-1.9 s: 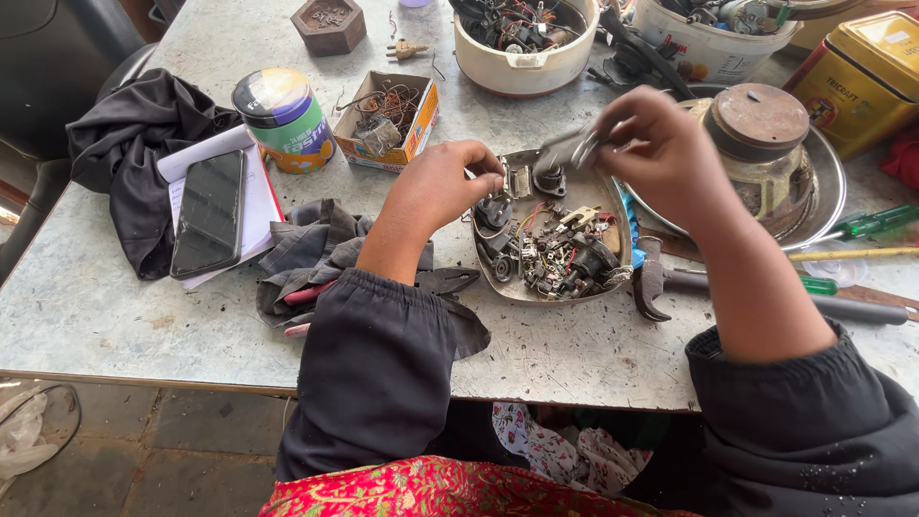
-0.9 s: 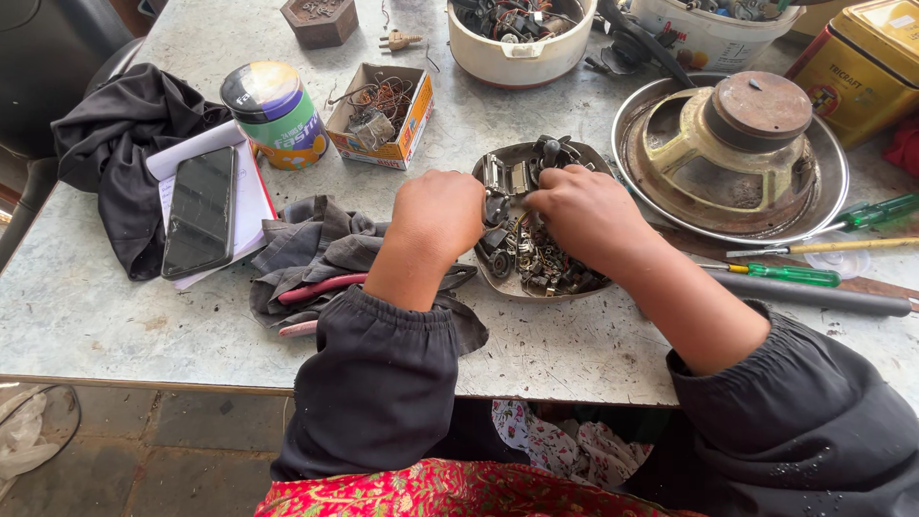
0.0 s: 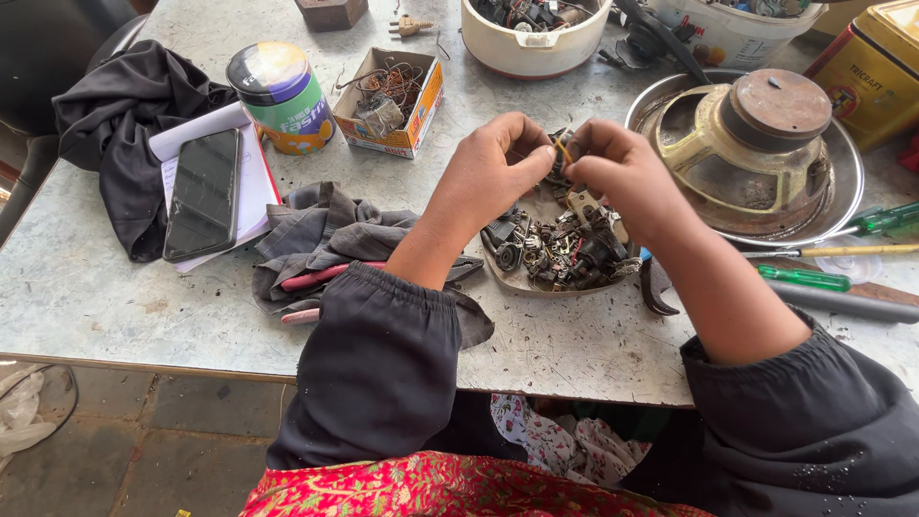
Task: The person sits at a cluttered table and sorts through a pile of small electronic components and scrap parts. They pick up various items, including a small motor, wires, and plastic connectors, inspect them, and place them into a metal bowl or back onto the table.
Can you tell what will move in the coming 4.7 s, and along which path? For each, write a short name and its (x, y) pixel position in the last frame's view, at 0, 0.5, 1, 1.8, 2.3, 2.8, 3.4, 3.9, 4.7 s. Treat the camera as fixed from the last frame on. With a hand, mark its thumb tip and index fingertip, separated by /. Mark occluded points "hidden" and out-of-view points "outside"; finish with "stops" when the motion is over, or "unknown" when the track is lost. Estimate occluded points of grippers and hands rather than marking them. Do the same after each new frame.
thin yellow and red wires: (561, 148) (539, 135) (523, 126) (527, 120) (476, 113) outside outside hidden hidden
left hand: (550, 152)/(543, 153) (537, 118)/(536, 115) (517, 93)/(515, 94) (529, 102)/(524, 96) (478, 97)/(485, 78) outside outside outside outside
right hand: (572, 169)/(571, 160) (561, 174)/(559, 150) (573, 204)/(565, 192) (596, 200)/(587, 183) (528, 205)/(519, 188) (441, 321)/(421, 306) (353, 482)/(334, 477) (347, 448)/(328, 440) (491, 187)/(478, 166)

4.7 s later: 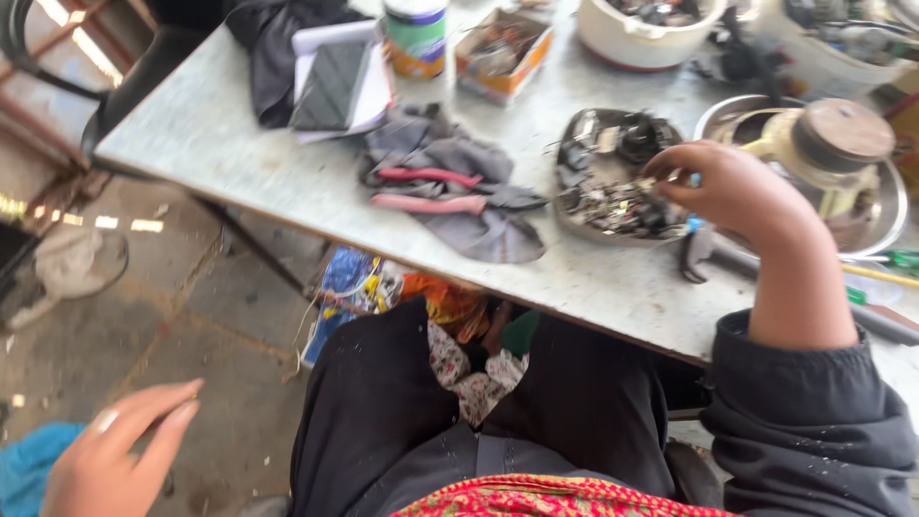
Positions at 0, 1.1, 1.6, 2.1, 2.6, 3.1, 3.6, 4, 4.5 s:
round black plastic component: (638, 141) (804, 176) (782, 167) stops
small dark metal scrap with wire: hidden hidden hidden (814, 175) (812, 176) (821, 133) (773, 130) (778, 118) (778, 118)
left hand: (186, 417)/(183, 395) (807, 197)/(857, 153) (749, 155)/(744, 124) (802, 166)/(806, 137) (794, 185)/(794, 183) (796, 147)/(805, 131) (747, 152)/(748, 132) (772, 149)/(785, 96) (759, 246)/(760, 225)
right hand: (655, 192)/(650, 169) (848, 177)/(854, 159) (763, 249)/(771, 216) (821, 193)/(814, 172) (818, 199)/(815, 167) (841, 183)/(850, 151) (797, 207)/(793, 187) (769, 249)/(764, 232) (820, 251)/(796, 211)

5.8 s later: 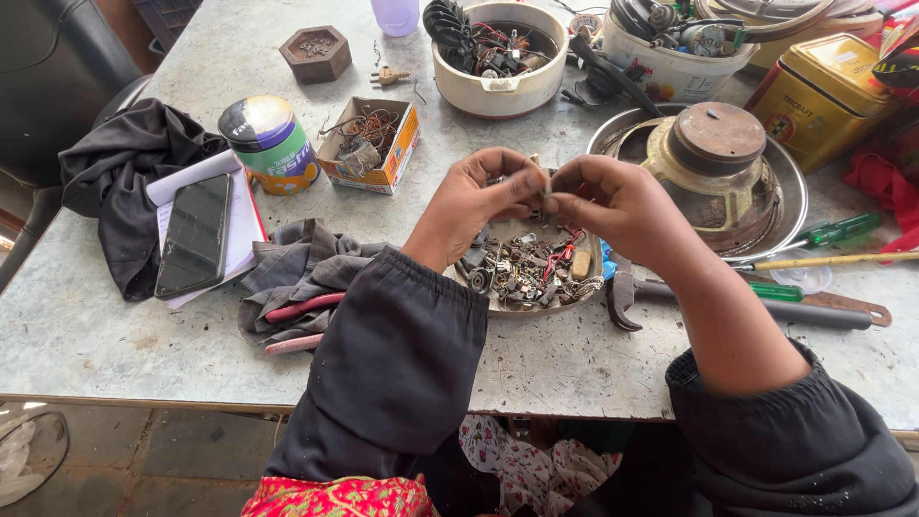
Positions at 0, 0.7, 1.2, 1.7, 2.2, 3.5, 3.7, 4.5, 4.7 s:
beige two-pin plug piece: (546, 187) (544, 167) stops
left hand: (530, 174)/(537, 171) (538, 175)/(540, 134) (542, 183)/(549, 151) (541, 179)/(550, 149) (544, 186)/(553, 149) stops
right hand: (554, 203)/(552, 191) (577, 166)/(556, 177) (564, 183)/(565, 178) stops

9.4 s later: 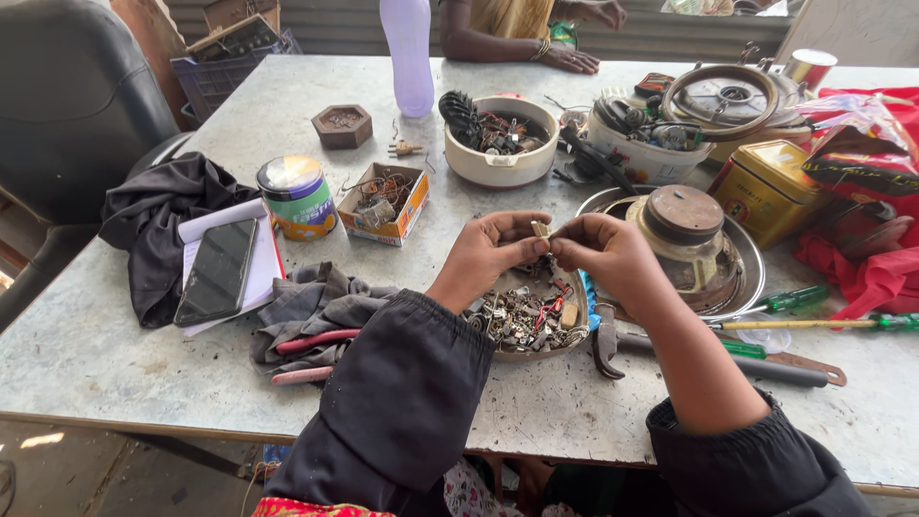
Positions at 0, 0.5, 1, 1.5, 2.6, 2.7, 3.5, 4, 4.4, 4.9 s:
left hand: (541, 244)/(549, 218) (539, 242)/(547, 219) (541, 243)/(549, 218) (540, 243)/(547, 216) (539, 240)/(546, 213) (540, 242)/(548, 214) (540, 241)/(547, 214) (534, 232)/(541, 209) (541, 235)/(545, 208) (539, 230)/(534, 205)
right hand: (557, 248)/(556, 240) (558, 244)/(555, 241) (558, 240)/(555, 237) (560, 239)/(557, 241) (566, 231)/(560, 234) (563, 231)/(558, 238) (563, 235)/(560, 240) (570, 231)/(565, 226) (546, 241)/(531, 239) (556, 232)/(539, 226)

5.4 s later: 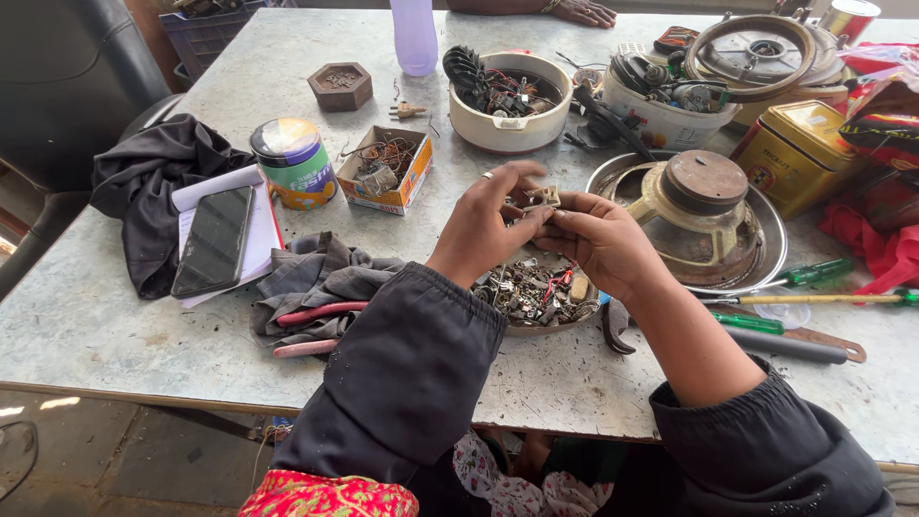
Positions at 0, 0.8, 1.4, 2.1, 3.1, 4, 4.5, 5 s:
beige two-pin plug piece: (544, 197) (547, 197) (485, 189) hidden hidden hidden hidden hidden
left hand: (549, 213)/(545, 174) (539, 196)/(541, 185) (466, 189)/(490, 207) (376, 437)/(372, 423) outside/(441, 487) outside/(423, 463) outside/(392, 491) (514, 267)/(528, 238)
right hand: (561, 208)/(544, 202) (566, 204)/(549, 202) (591, 177)/(582, 188) (685, 252)/(683, 248) (784, 487)/(786, 480) outside outside unknown

